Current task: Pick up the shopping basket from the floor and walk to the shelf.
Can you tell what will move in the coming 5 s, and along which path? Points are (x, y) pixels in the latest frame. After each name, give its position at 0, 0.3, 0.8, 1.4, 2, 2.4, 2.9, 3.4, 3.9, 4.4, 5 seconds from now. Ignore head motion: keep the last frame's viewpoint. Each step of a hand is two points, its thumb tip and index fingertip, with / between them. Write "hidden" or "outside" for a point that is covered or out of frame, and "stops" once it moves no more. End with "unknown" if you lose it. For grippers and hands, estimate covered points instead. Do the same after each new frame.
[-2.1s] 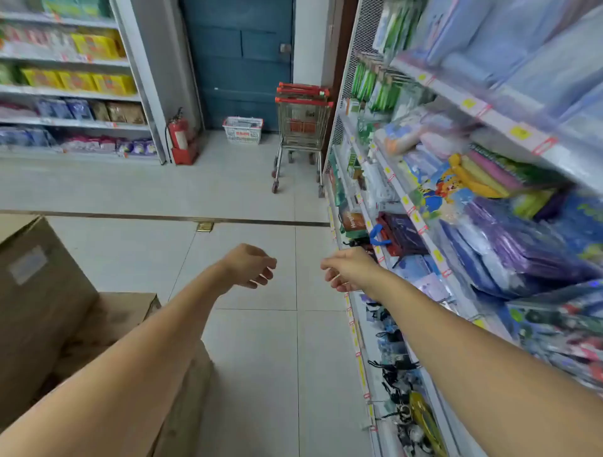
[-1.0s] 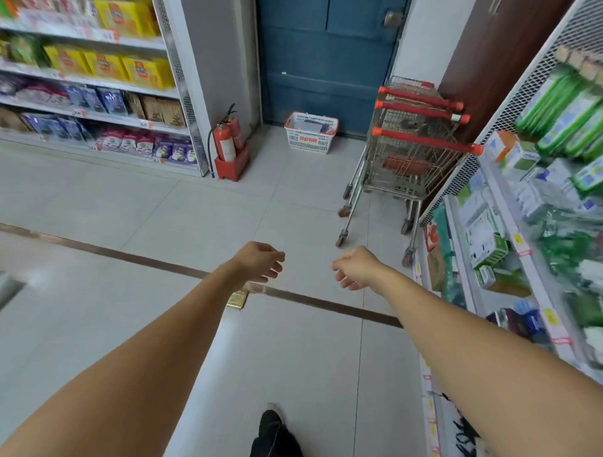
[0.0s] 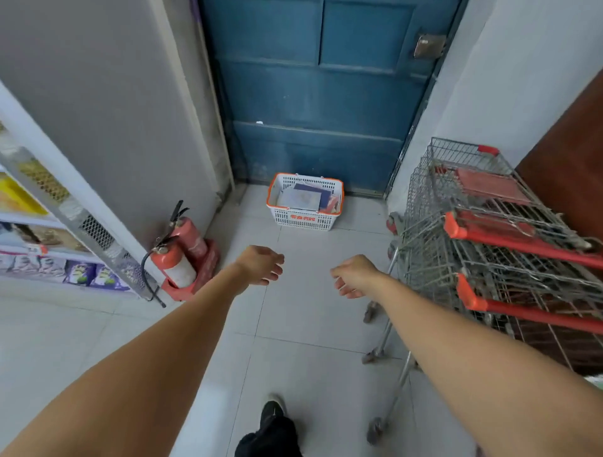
white shopping basket with orange handles: (305, 202) (305, 202) (305, 202) (306, 202) (307, 201) (314, 197) (308, 258) (298, 440) outside hidden hidden
white notebook with watercolor house: (302, 200) (302, 200) (302, 200) (302, 200) (302, 196) (304, 185) (305, 242) (299, 415) outside hidden hidden
navy notebook with flowers: (318, 193) (318, 193) (318, 193) (318, 193) (320, 189) (330, 188) (325, 270) outside outside hidden hidden
white notebook with purple cartoons: hidden hidden hidden (300, 180) (306, 175) (328, 166) (348, 243) outside outside hidden hidden
pink cartoon notebook: hidden hidden hidden (331, 198) (335, 199) (335, 206) (302, 291) outside outside hidden hidden
left hand: (283, 259)/(284, 267) (294, 188)/(297, 193) (290, 159)/(289, 161) (281, 185)/(274, 190) (278, 178)/(275, 180) (300, 158)/(294, 158) (340, 213)/(326, 210) (378, 394)/(366, 379) outside unknown
right hand: (333, 275)/(335, 277) (336, 199)/(337, 202) (328, 170)/(329, 170) (335, 193)/(341, 200) (345, 196)/(342, 198) (346, 210)/(343, 210) (308, 307)/(301, 302) outside outside unknown

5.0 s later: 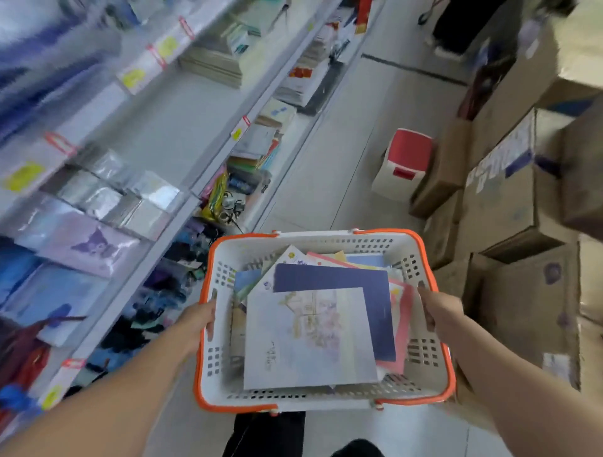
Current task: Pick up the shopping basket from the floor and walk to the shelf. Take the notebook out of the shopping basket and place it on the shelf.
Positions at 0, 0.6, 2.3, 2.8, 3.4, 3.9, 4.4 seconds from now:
white shopping basket with orange handles: (322, 320) (362, 165) (319, 181) (322, 205) (320, 187) (326, 192) (326, 192)
white notebook with watercolor house: (309, 338) (357, 159) (333, 171) (334, 198) (334, 185) (337, 188) (339, 185)
navy notebook with flowers: (344, 285) (378, 124) (309, 149) (314, 175) (334, 161) stops
white notebook with purple cartoons: (286, 259) (331, 120) (288, 188) (296, 209) (345, 187) stops
pink cartoon notebook: (400, 322) (416, 145) (323, 133) (329, 161) stops
left hand: (219, 300)/(222, 312) (288, 152)/(289, 159) (312, 213)/(312, 224) unknown
right hand: (416, 286)/(420, 302) (425, 129)/(429, 133) (324, 123)/(324, 124) (329, 151)/(328, 150) (303, 156)/(295, 152) (336, 186)/(314, 194) (328, 184)/(307, 185)

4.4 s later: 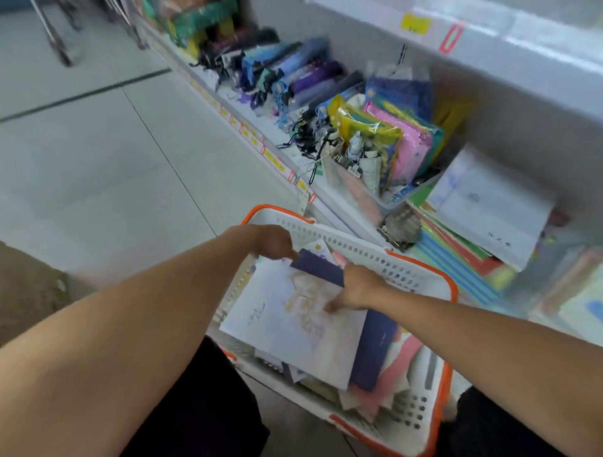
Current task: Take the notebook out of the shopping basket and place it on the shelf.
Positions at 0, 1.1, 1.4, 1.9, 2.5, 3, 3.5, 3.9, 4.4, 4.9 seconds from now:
white notebook with watercolor house: (296, 320) (293, 316) (314, 279) (269, 154) (262, 182) (242, 179) (240, 187) (222, 153) (280, 78) outside
navy notebook with flowers: (370, 337) (370, 337) (370, 337) (370, 337) (327, 311) (334, 315) (305, 313) (371, 174) (448, 41) outside
left hand: (301, 251)/(286, 251) (290, 269)/(267, 262) (312, 235)/(277, 289) (251, 180)/(256, 170) (254, 200)/(256, 187) (237, 199)/(244, 183) (237, 205)/(242, 190) (218, 169)/(218, 156) (266, 109)/(259, 75) (325, 90)/(336, 71)
right hand: (320, 310)/(345, 279) (333, 309)/(361, 299) (358, 246)/(351, 243) (348, 212)/(352, 216) (350, 319)/(373, 293) (400, 272)/(397, 276) (359, 306)/(360, 302) (448, 177)/(435, 171) (483, 122)/(474, 117) (453, 101)/(426, 89)

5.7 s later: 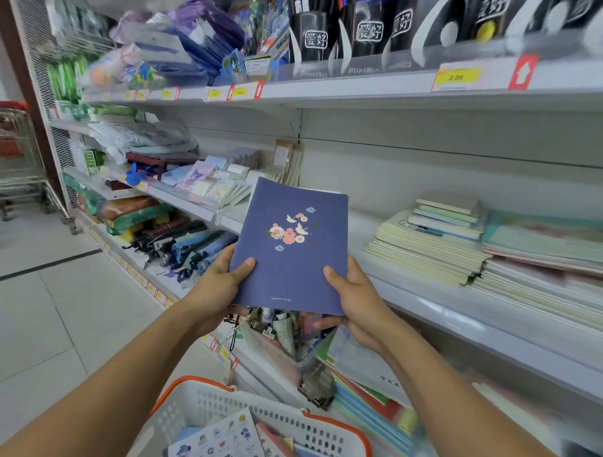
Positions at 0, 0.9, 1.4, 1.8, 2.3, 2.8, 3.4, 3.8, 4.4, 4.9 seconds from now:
navy notebook with flowers: (292, 247) (322, 205) (299, 202) (292, 202) (291, 201) (289, 198) (281, 218) stops
white notebook with purple cartoons: (217, 441) hidden hidden hidden hidden hidden outside outside outside outside
pink cartoon notebook: (273, 443) (273, 443) (273, 443) (273, 443) (273, 443) (273, 443) (273, 443) (273, 443) outside outside
left hand: (254, 259)/(256, 242) (296, 204)/(297, 206) (272, 218)/(259, 205) (258, 210)/(251, 209) (253, 209)/(249, 206) (252, 198)/(251, 188) outside outside outside outside
right hand: (325, 264)/(322, 256) (308, 227)/(332, 226) (289, 220)/(302, 220) (281, 216)/(302, 217) (281, 216)/(298, 216) (282, 215)/(296, 218) outside/(270, 453) outside outside outside

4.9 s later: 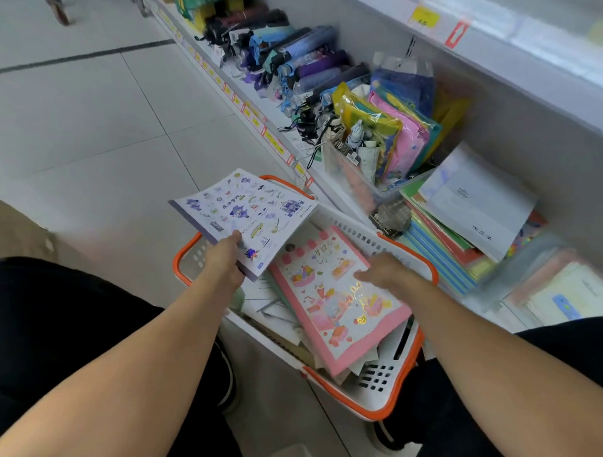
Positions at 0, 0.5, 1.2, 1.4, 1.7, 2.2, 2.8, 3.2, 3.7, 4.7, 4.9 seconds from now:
white notebook with purple cartoons: (245, 219) (278, 177) outside hidden hidden hidden hidden hidden hidden hidden hidden
pink cartoon notebook: (339, 300) (369, 141) outside outside outside outside outside outside outside outside outside
left hand: (242, 235)/(239, 237) (276, 176)/(275, 169) outside outside outside outside outside outside outside outside outside
right hand: (353, 275)/(368, 268) (407, 136)/(395, 133) outside outside outside outside outside outside outside outside outside

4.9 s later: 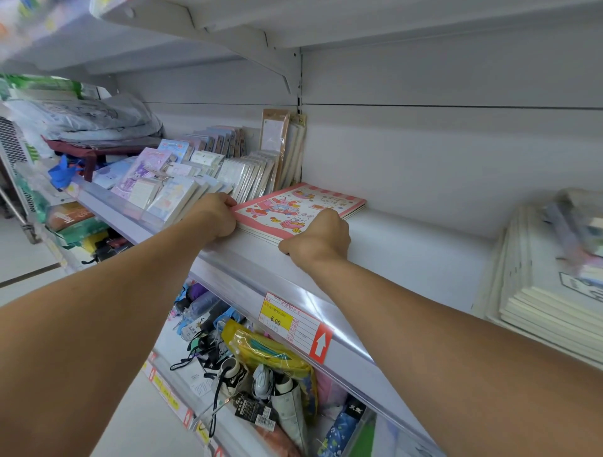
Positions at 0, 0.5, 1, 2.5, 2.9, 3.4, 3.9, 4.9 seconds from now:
pink cartoon notebook: (298, 209) (294, 208) (160, 241) (160, 241) (160, 241) (160, 241) (160, 241) hidden
mint notebook with dark-coated figure: hidden hidden outside (275, 218) (283, 218) (271, 212) (270, 212) hidden
left hand: (225, 212)/(233, 201) (216, 211)/(208, 187) outside (81, 234)/(108, 220) (189, 294)/(191, 283) (168, 322)/(176, 315) (139, 314)/(151, 313) outside
right hand: (279, 245)/(304, 230) (271, 246)/(305, 237) outside (334, 265)/(321, 235) (283, 253)/(300, 246) (264, 239)/(307, 225) (275, 228)/(298, 234) outside

